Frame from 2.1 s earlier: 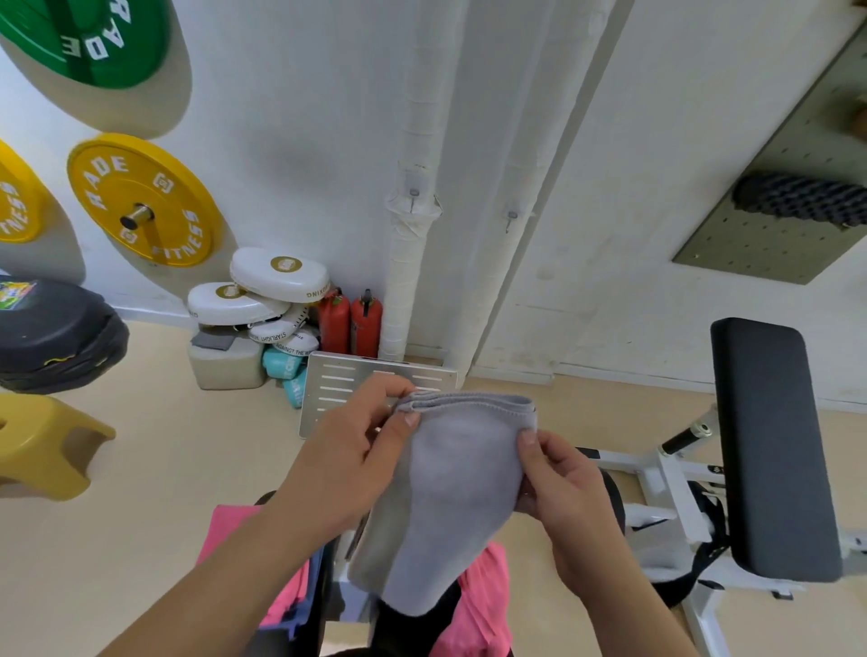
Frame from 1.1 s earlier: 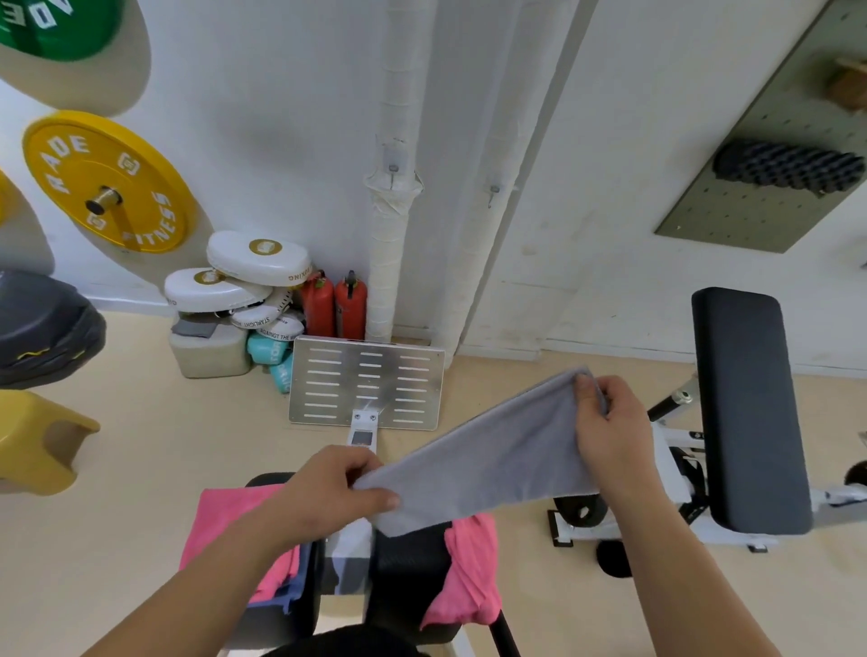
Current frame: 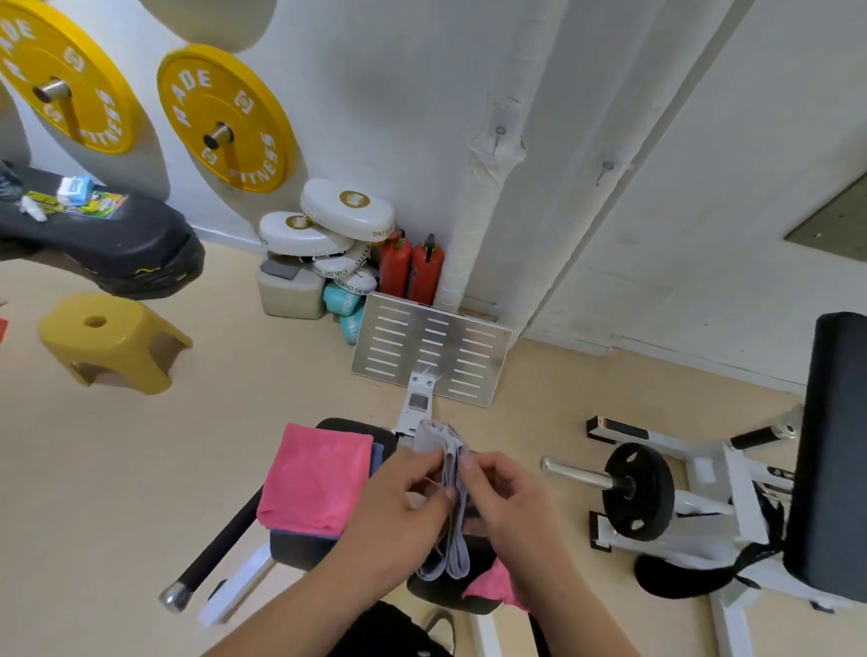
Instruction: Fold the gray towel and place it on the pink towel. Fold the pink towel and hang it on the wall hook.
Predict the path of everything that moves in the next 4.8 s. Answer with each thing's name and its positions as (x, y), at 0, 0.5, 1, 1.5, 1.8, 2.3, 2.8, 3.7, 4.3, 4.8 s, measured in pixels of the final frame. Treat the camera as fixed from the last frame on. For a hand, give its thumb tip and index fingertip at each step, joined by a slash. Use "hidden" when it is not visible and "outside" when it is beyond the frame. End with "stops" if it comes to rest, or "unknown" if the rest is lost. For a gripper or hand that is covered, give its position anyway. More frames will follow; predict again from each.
gray towel: (447, 499) (371, 499) (319, 468) (325, 474) (331, 477) (322, 482) stops
pink towel: (493, 585) (493, 585) (493, 585) (493, 585) (493, 585) (493, 585) (543, 546) (701, 509) (698, 529) (687, 615)
left hand: (454, 480)/(475, 463) (345, 481)/(342, 448) (281, 472)/(290, 468) (302, 492)/(313, 455) (309, 504)/(318, 454) (465, 554)/(474, 537) (498, 578)/(501, 564) (610, 439)/(613, 454) (559, 477)/(534, 488) (642, 499)/(662, 487)
right hand: (458, 464)/(452, 468) (412, 456)/(402, 453) (354, 445)/(360, 436) (342, 475)/(361, 449) (364, 486)/(372, 480) (521, 561)/(518, 555) (556, 549)/(554, 551) (765, 462)/(750, 476) (816, 487)/(792, 480) (673, 508)/(657, 500)

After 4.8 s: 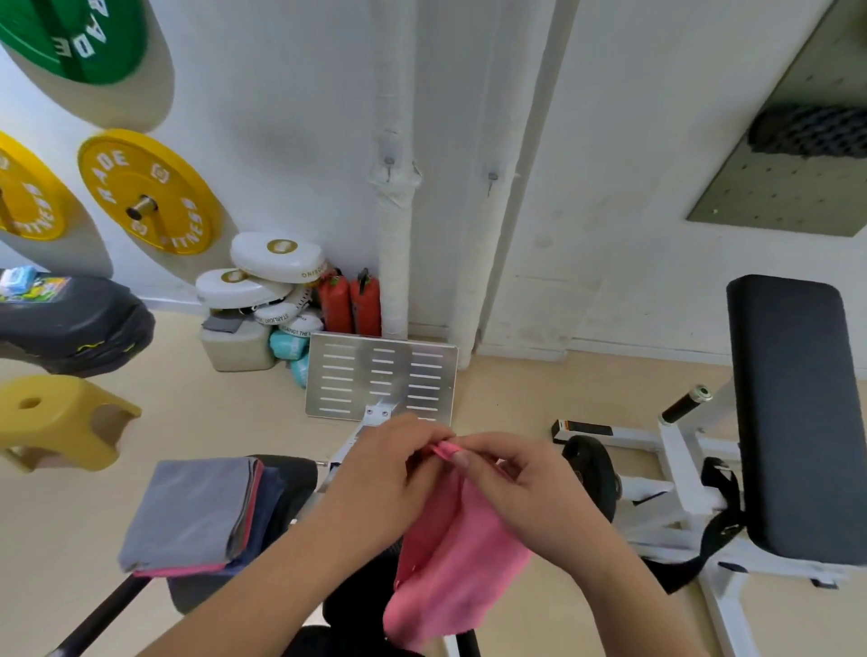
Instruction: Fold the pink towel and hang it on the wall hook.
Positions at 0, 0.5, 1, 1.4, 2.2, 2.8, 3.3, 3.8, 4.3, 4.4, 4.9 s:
pink towel: (454, 555) (475, 471) (483, 583) (465, 560) (440, 551) (423, 517) (452, 478) (438, 475) (403, 559) (390, 555) (378, 527)
left hand: (440, 455)/(458, 440) (387, 423)/(389, 403) (458, 480)/(478, 477) (465, 487)/(478, 491) (442, 486)/(458, 485) (370, 415)/(383, 413) (329, 393)/(341, 390) (320, 420)/(330, 418) (300, 441)/(306, 445) (308, 439)/(313, 444) (310, 480)/(319, 479)
right hand: (453, 455)/(436, 449) (532, 477)/(545, 500) (478, 480)/(468, 504) (477, 500)/(466, 498) (488, 509)/(486, 464) (516, 537)/(545, 537) (568, 480)/(574, 471) (581, 449)/(577, 449) (517, 467)/(517, 472) (503, 464)/(503, 466) (497, 524)/(487, 513)

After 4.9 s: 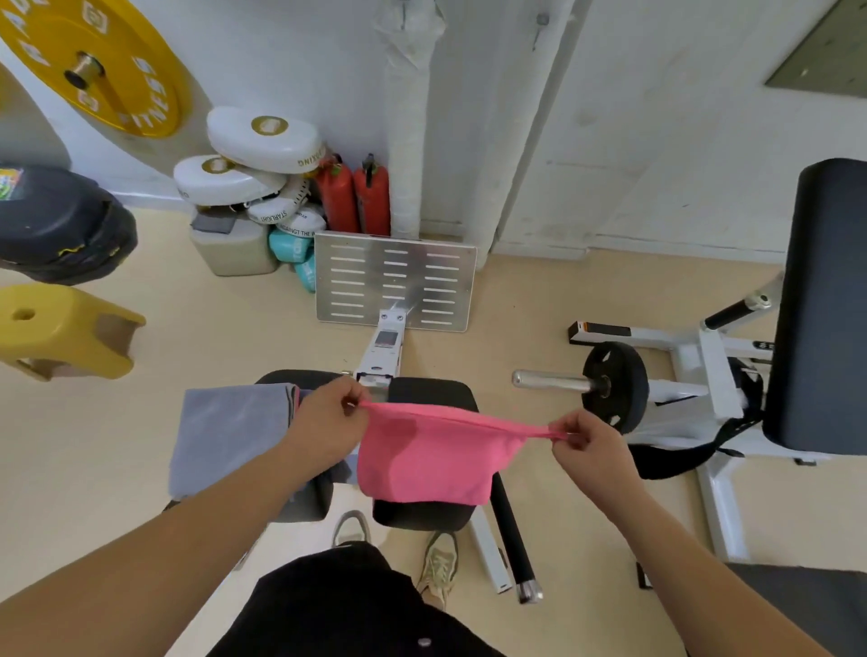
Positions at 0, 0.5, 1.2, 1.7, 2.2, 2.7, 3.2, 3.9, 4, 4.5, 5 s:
pink towel: (436, 454) (436, 462) (445, 465) (450, 470) (238, 536) outside outside outside outside outside outside
left hand: (359, 409)/(370, 409) (357, 485)/(371, 469) (390, 462)/(385, 442) (387, 415)/(378, 430) (224, 494)/(231, 497) outside outside outside outside outside outside
right hand: (561, 448)/(551, 438) (534, 513)/(517, 496) (504, 452)/(512, 456) (511, 433)/(513, 433) (246, 468)/(229, 466) outside outside outside outside outside outside

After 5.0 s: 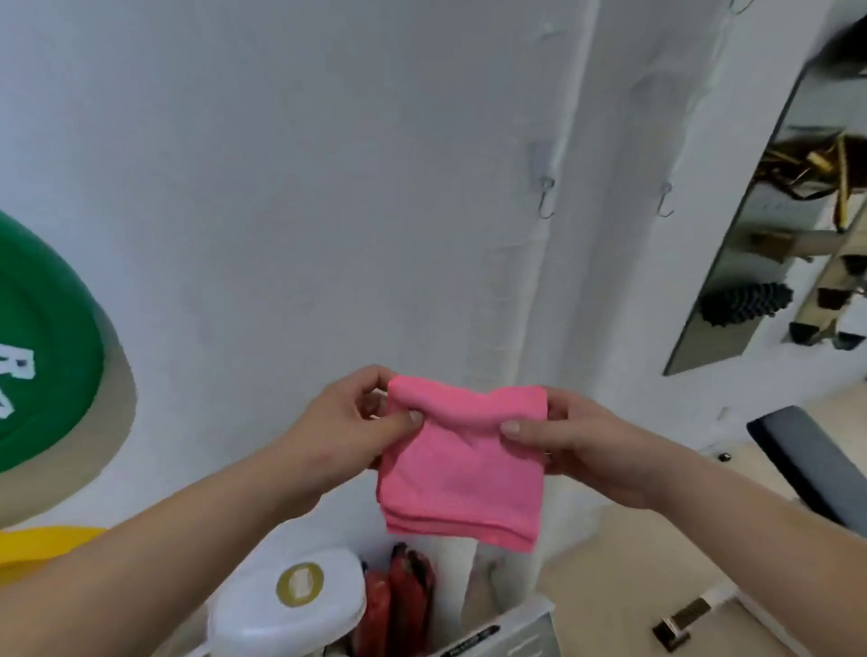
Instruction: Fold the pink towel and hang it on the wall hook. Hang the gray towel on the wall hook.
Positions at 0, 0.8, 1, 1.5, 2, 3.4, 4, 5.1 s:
pink towel: (463, 461) (618, 59) outside outside outside outside outside hidden
left hand: (415, 419)/(414, 407) (592, 6)/(590, 10) outside outside outside outside outside (577, 654)/(589, 646)
right hand: (506, 441)/(485, 417) (660, 6)/(655, 8) outside outside outside outside outside (619, 654)/outside

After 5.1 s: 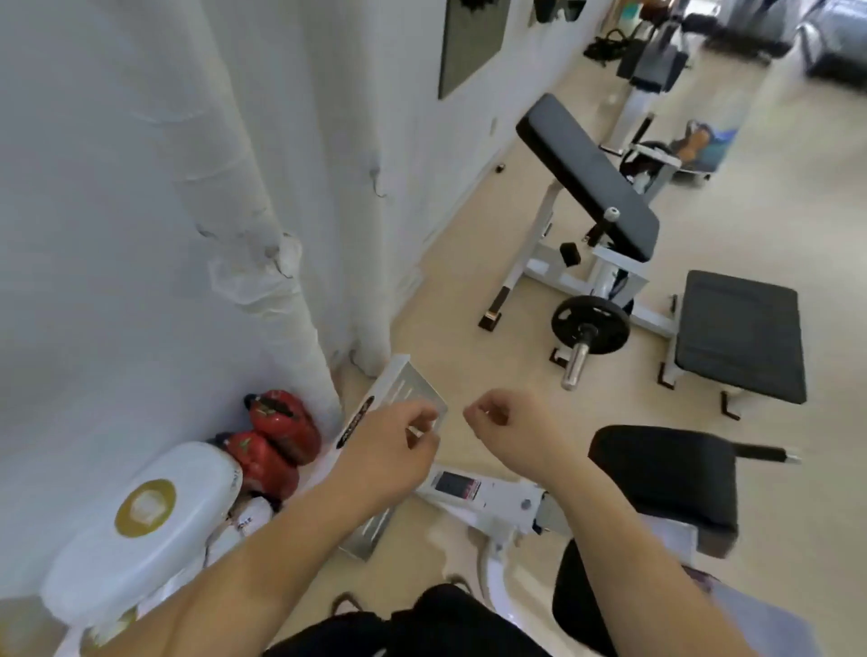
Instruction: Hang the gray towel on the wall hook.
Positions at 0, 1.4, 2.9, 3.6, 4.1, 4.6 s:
gray towel: (761, 626) outside outside (367, 358) outside outside
left hand: (434, 430)/(441, 414) (742, 644)/(740, 633) (736, 553)/(722, 489) (365, 334)/(359, 313) (155, 28)/(162, 35) outside
right hand: (467, 406)/(472, 426) outside (784, 581)/(782, 567) (424, 327)/(421, 304) outside/(285, 42) outside

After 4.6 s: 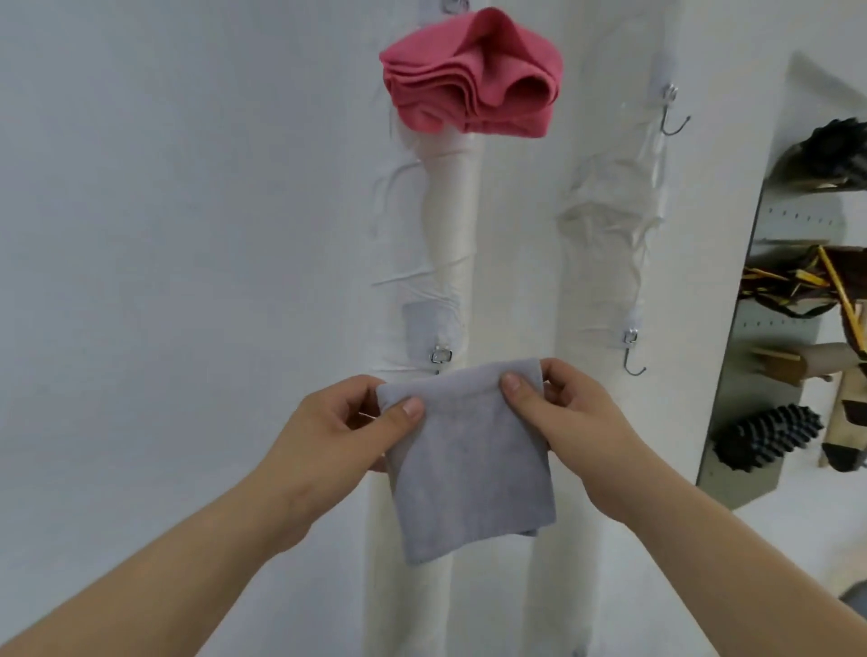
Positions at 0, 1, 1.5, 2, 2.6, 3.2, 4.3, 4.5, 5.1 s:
gray towel: (469, 461) (478, 471) (452, 471) (461, 470) (467, 470) (449, 460) (450, 467) (451, 465) (442, 451)
left hand: (414, 402)/(414, 415) (447, 408)/(445, 385) (430, 447)/(433, 398) (442, 447)/(441, 397) (439, 424)/(435, 394) (412, 397)/(409, 372) (422, 413)/(425, 404) (417, 414)/(421, 397) (488, 579)/(502, 579)
right hand: (504, 378)/(504, 389) (469, 416)/(452, 382) (441, 433)/(440, 401) (452, 430)/(444, 400) (458, 415)/(445, 385) (478, 382)/(472, 363) (460, 410)/(454, 391) (465, 400)/(454, 378) (518, 487)/(510, 479)

